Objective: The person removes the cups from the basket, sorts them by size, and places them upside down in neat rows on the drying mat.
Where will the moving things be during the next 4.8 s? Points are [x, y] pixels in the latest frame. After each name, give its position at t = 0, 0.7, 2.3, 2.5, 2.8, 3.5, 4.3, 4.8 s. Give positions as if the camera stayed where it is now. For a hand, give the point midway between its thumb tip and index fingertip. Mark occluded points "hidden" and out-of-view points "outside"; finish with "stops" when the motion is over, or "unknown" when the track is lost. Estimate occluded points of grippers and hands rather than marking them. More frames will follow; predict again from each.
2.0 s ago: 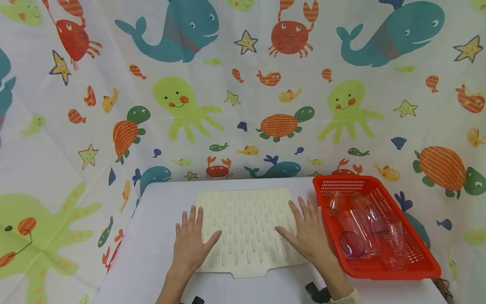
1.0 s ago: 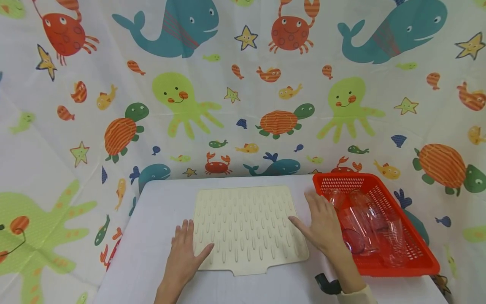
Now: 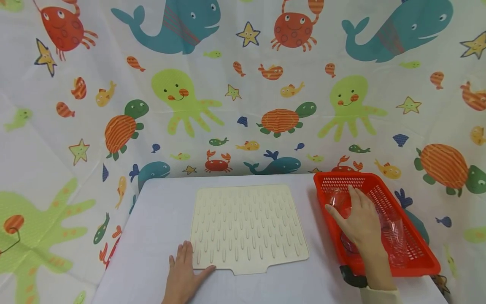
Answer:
pink translucent plastic cup: [397, 243] hidden hidden [393, 245] [393, 244] [393, 236] [394, 216] [383, 204]
right hand: [337, 197] [369, 201] unknown

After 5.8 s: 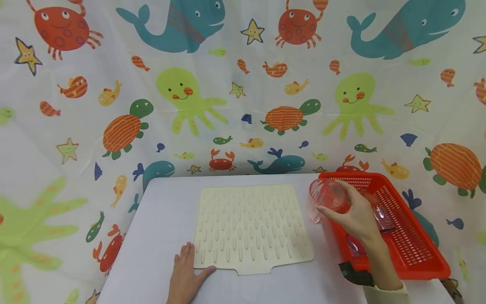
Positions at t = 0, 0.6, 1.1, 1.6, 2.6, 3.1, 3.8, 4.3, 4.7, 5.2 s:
pink translucent plastic cup: [326, 199] [295, 208] [285, 215] [280, 218] [270, 226] [266, 231] [263, 235] [262, 231] [262, 228] [257, 226]
right hand: [323, 194] [292, 207] [281, 215] [274, 218] [265, 226] [261, 230] [259, 235] [257, 236] [251, 245] [251, 242]

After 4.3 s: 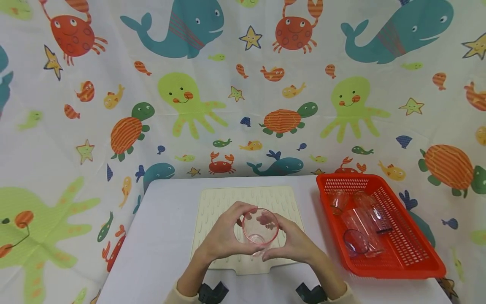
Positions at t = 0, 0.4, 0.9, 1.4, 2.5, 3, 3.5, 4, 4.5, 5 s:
pink translucent plastic cup: [260, 230] [260, 227] [255, 224] [254, 226] [247, 226] [246, 219] [242, 209] [232, 198] [225, 190] [217, 189]
left hand: [257, 229] [256, 226] [251, 224] [238, 225] [234, 239] [220, 248] [200, 260] [195, 262] stops
right hand: [255, 235] [249, 244] [249, 241] [263, 236] [263, 210] [246, 204] [234, 198] [226, 188] [218, 179] [210, 179]

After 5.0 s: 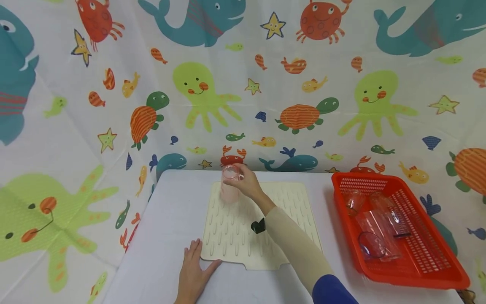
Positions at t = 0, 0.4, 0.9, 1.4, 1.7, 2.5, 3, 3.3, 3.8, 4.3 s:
right hand: [223, 174] [220, 175] [220, 175] [222, 175] [223, 171] [233, 166] [247, 175] [261, 176] [282, 179] [306, 181]

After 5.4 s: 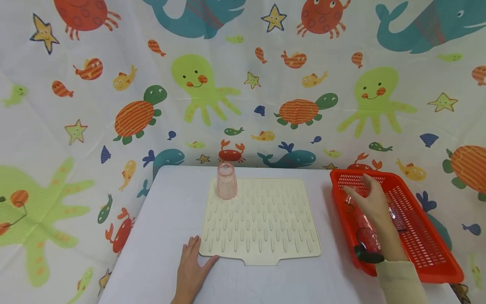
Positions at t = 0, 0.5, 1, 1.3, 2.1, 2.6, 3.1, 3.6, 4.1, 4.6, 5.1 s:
large clear plastic cup: [368, 228] [368, 228] [368, 228] [374, 232] [375, 231] [376, 221] [374, 207] [376, 196] [374, 190] [367, 192] [352, 198]
right hand: [353, 181] [363, 189] [357, 202] [357, 207] [360, 213] [373, 200] [375, 194] [380, 188] [376, 181] [365, 184] [342, 191]

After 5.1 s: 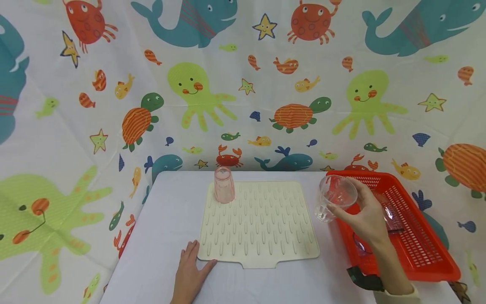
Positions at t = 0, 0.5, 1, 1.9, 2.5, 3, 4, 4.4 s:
large clear plastic cup: [335, 197] [319, 204] [314, 208] [285, 221] [277, 226] [274, 233] [269, 228] [268, 225]
left hand: [201, 253] [201, 253] [201, 252] [249, 231] [264, 231] [267, 232] [266, 226] [264, 223]
right hand: [335, 192] [318, 201] [312, 206] [282, 221] [273, 225] [270, 231] [264, 236] [257, 242]

